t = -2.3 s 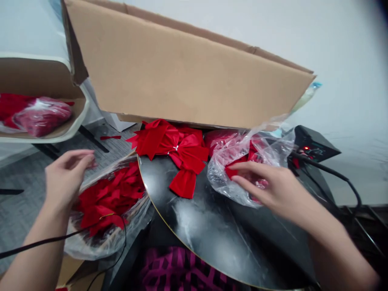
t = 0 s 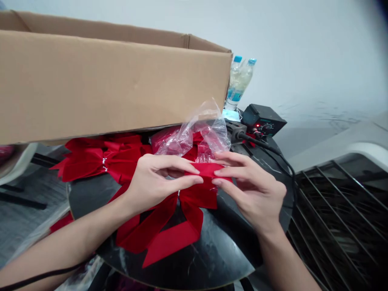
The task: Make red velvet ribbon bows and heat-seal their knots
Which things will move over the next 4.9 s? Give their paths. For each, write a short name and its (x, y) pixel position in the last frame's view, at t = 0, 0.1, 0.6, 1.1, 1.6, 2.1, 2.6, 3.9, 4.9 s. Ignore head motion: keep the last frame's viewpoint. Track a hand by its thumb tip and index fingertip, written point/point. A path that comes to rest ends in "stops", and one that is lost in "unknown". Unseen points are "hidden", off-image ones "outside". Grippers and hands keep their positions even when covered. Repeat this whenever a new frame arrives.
red velvet ribbon bow: (177, 202) (177, 202) (177, 202) (177, 201) (183, 206) (206, 213) (212, 187) (209, 185) (208, 186)
short red velvet strip: (207, 170) (207, 168) (201, 172) (210, 202) (206, 230) (249, 215) (228, 199) (206, 185) (208, 185)
left hand: (200, 181)/(199, 174) (197, 176)/(196, 171) (198, 178)/(201, 169) (177, 196)/(183, 185) (188, 212)/(179, 198) (211, 234)/(219, 225) (212, 186)/(210, 179) (207, 182)/(193, 183) (206, 180)/(201, 177)
right hand: (215, 179)/(216, 174) (215, 176)/(216, 175) (204, 180)/(201, 167) (211, 206)/(209, 209) (208, 226)/(208, 229) (252, 218)/(252, 217) (241, 205)/(240, 211) (208, 189)/(208, 191) (212, 188)/(212, 189)

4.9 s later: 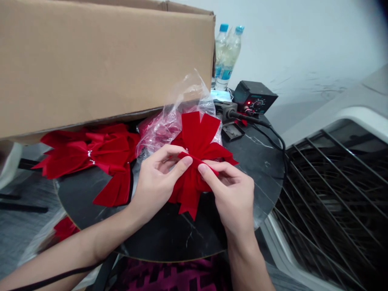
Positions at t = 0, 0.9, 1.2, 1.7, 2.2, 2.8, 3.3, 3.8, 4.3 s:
red velvet ribbon bow: (195, 162) (197, 163) (196, 162) (197, 168) (198, 166) (196, 184) (194, 176) (190, 175) (190, 171)
short red velvet strip: (196, 162) (197, 163) (196, 163) (200, 173) (200, 170) (200, 175) (207, 182) (201, 181) (190, 172)
left hand: (193, 158)/(189, 155) (192, 160)/(189, 157) (192, 161)/(188, 157) (197, 173)/(185, 165) (196, 181)/(195, 164) unknown
right hand: (200, 165)/(202, 167) (200, 167)/(205, 173) (201, 168)/(205, 173) (204, 175)/(210, 180) (205, 172)/(209, 174) (214, 198)/(205, 202) (203, 248)/(194, 248) (276, 186)/(248, 205) (194, 170)/(196, 170)

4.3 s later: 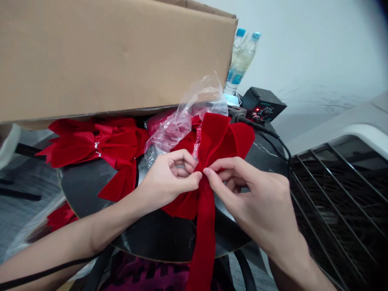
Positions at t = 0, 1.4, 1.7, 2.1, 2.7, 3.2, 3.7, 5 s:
red velvet ribbon bow: (203, 172) (198, 192) (196, 193) (195, 194) (196, 192) (197, 179) (197, 168) (194, 162)
short red velvet strip: (203, 174) (201, 186) hidden hidden hidden (202, 179) (199, 166) (197, 159)
left hand: (207, 184)/(196, 171) (204, 197)/(203, 189) (200, 196)/(202, 184) (203, 202)/(206, 163) (207, 200)/(207, 167) (204, 183)/(200, 176) (204, 169)/(195, 161) (198, 159)/(188, 139)
right hand: (208, 172)/(211, 172) (210, 188)/(207, 189) (209, 187)/(204, 188) (199, 188)/(202, 187) (202, 185)/(201, 189) (209, 181)/(211, 181) (211, 176)/(213, 168) (221, 167)/(219, 160)

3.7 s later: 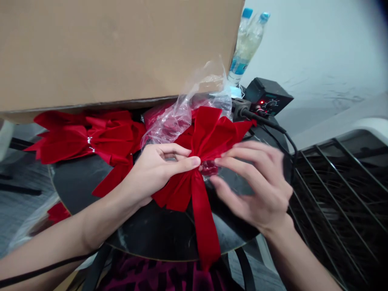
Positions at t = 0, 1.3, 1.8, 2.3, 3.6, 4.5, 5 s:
red velvet ribbon bow: (198, 165) (195, 159) (197, 164) (201, 169) (208, 174) (205, 168) (200, 167)
short red velvet strip: (199, 162) (197, 155) (201, 159) (205, 166) (208, 173) (205, 168) (202, 165)
black soldering iron: (261, 120) (261, 120) (261, 120) (261, 120) (261, 120) (266, 119) (334, 159)
left hand: (205, 166)/(195, 157) (199, 156)/(188, 133) (201, 155)/(191, 141) (203, 168)/(194, 143) (209, 172)/(210, 170) (209, 170)/(208, 162) (201, 167)/(204, 159)
right hand: (213, 173)/(215, 165) (223, 164)/(222, 157) (278, 170)/(291, 185) (236, 188)/(240, 177) (210, 173)/(207, 180) (248, 116)/(254, 111) (355, 163)/(359, 166)

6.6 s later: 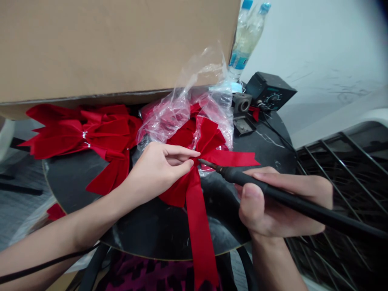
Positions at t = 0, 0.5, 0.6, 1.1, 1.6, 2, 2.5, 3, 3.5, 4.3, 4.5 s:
red velvet ribbon bow: (195, 163) (195, 163) (195, 162) (195, 161) (196, 159) (196, 156) (199, 157) (201, 157) (200, 154) (199, 159) (191, 174)
short red velvet strip: (196, 160) (196, 160) (195, 160) (195, 159) (196, 157) (196, 155) (198, 155) (200, 155) (198, 150) (198, 157) hidden
black soldering iron: (270, 192) (267, 204) (267, 204) (266, 202) (338, 135) (297, 115) (263, 106) (263, 108) stops
left hand: (197, 164)/(202, 156) (195, 162)/(201, 154) (196, 162)/(202, 154) (196, 161)/(201, 154) (197, 156)/(199, 148) (196, 153)/(199, 145) (200, 155)/(200, 145) (200, 155)/(201, 145) (197, 151)/(200, 139) (198, 155)/(193, 140) (177, 164)/(180, 156)
right hand: (242, 181)/(252, 179) (245, 190)/(249, 192) (246, 190)/(247, 190) (234, 188)/(239, 187) (333, 127)/(354, 132) (288, 110)/(298, 114) (247, 108)/(252, 103) (241, 103)/(246, 116) (217, 169)/(212, 166) (227, 167)/(217, 145) (205, 171)/(185, 162)

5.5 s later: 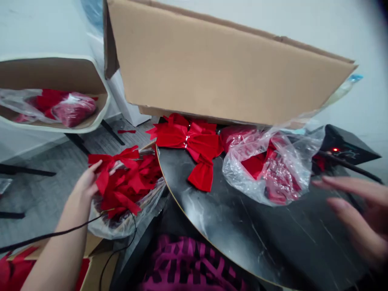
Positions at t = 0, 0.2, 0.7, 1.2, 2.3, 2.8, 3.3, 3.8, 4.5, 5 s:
red velvet ribbon bow: (118, 179) (132, 184) (132, 184) (132, 184) hidden hidden hidden hidden hidden hidden
red velvet ribbon bow: (187, 141) (187, 141) (187, 141) (189, 140) (233, 186) (243, 190) (265, 205) stops
short red velvet strip: (255, 165) (255, 165) (255, 165) (255, 165) (272, 160) (290, 169) (285, 167) (279, 163) (280, 171) (274, 176)

